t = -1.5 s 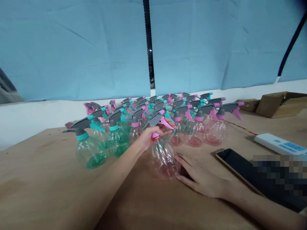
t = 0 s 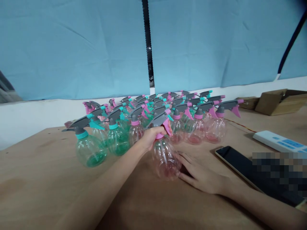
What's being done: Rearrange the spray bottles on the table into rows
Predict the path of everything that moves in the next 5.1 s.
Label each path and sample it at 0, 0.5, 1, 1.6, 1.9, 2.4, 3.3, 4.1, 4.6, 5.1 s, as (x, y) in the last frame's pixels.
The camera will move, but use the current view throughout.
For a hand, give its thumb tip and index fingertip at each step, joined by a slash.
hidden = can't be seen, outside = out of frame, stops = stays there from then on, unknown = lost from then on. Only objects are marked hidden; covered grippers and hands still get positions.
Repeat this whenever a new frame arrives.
pale pink spray bottle: (165, 150) (171, 152) (183, 141) (179, 131) (177, 129) stops
left hand: (166, 133)/(174, 129) (180, 140)/(190, 132) (168, 156)/(166, 138) (156, 174)/(162, 164) (156, 174)/(163, 168) (156, 175)/(164, 165) (157, 178)/(164, 164) stops
right hand: (179, 175)/(172, 154) (175, 177)/(176, 144) (179, 157)/(188, 133) (177, 141)/(183, 124) (175, 139)/(181, 121) (176, 158)/(178, 140) (169, 181)/(162, 161) unknown

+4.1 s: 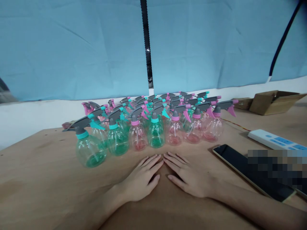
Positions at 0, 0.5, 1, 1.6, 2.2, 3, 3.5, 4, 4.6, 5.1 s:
deeper pink spray bottle: hidden hidden hidden (187, 87) (155, 144) (156, 152) (158, 148) stops
left hand: (158, 176)/(165, 161) (158, 175)/(164, 162) (156, 176)/(165, 163) (156, 175)/(163, 163) (138, 162)/(143, 145) (152, 149)/(160, 133) (162, 138)/(172, 128) (158, 136)/(162, 130) (159, 135)/(166, 128) (162, 136)/(171, 124)

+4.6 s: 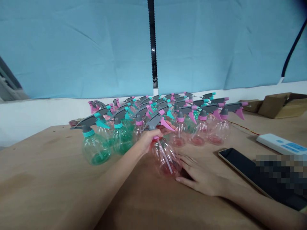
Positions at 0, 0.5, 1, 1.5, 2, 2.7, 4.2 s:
deeper pink spray bottle: (164, 148) (165, 149) (164, 149) (166, 150) (177, 159) (210, 138) (202, 128)
left hand: (163, 135)/(171, 129) (167, 137)/(176, 125) (164, 136)/(169, 134) (167, 136)/(175, 126) (188, 142)/(187, 125) (166, 178)/(171, 165) (160, 183)/(161, 163)
right hand: (177, 181)/(172, 157) (178, 180)/(171, 157) (178, 180)/(171, 157) (177, 181)/(171, 152) (171, 180)/(172, 144) (200, 146)/(209, 122) (173, 185)/(164, 164)

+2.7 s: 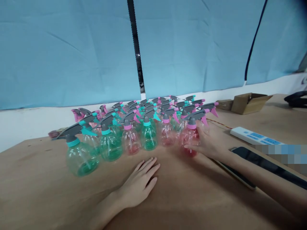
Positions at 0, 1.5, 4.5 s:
deeper pink spray bottle: (191, 136) (185, 129) (185, 129)
left hand: (156, 179)/(161, 166) (151, 184)/(152, 165) (151, 181)/(154, 167)
right hand: (185, 145)/(191, 123) (162, 184)/(154, 166) unknown

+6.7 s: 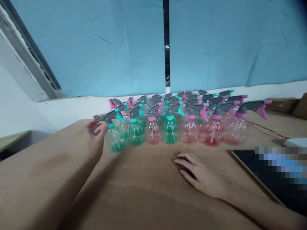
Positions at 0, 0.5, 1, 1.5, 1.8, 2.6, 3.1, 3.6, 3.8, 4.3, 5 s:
green spray bottle: (113, 132) (111, 142) (164, 147) (166, 148) (166, 147) (168, 151) stops
left hand: (107, 124)/(98, 120) (115, 129)/(117, 133) (171, 135)/(171, 139) (176, 139)/(174, 135) (175, 142)/(182, 120) (172, 134)/(178, 130) (174, 134)/(176, 133) (173, 133)/(175, 133) (172, 133)/(178, 128) (176, 135)/(179, 131) (174, 133)/(179, 130)
right hand: (183, 171)/(174, 163) (183, 171)/(174, 162) (183, 169)/(176, 151) (183, 171)/(174, 160) stops

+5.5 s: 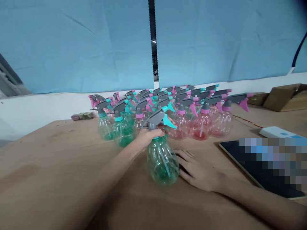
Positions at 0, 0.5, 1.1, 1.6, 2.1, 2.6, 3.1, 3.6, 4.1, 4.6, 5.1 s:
green spray bottle: (161, 153) (160, 153) (111, 157) (95, 138) (97, 136) (98, 134) stops
left hand: (167, 132)/(170, 127) (165, 132)/(169, 128) (113, 134)/(114, 136) (100, 122)/(98, 125) unknown
right hand: (178, 169)/(167, 160) (178, 169)/(168, 160) (177, 169)/(167, 159) (176, 169)/(167, 159) (177, 169)/(167, 158) (176, 169)/(166, 157) (175, 167)/(167, 153) stops

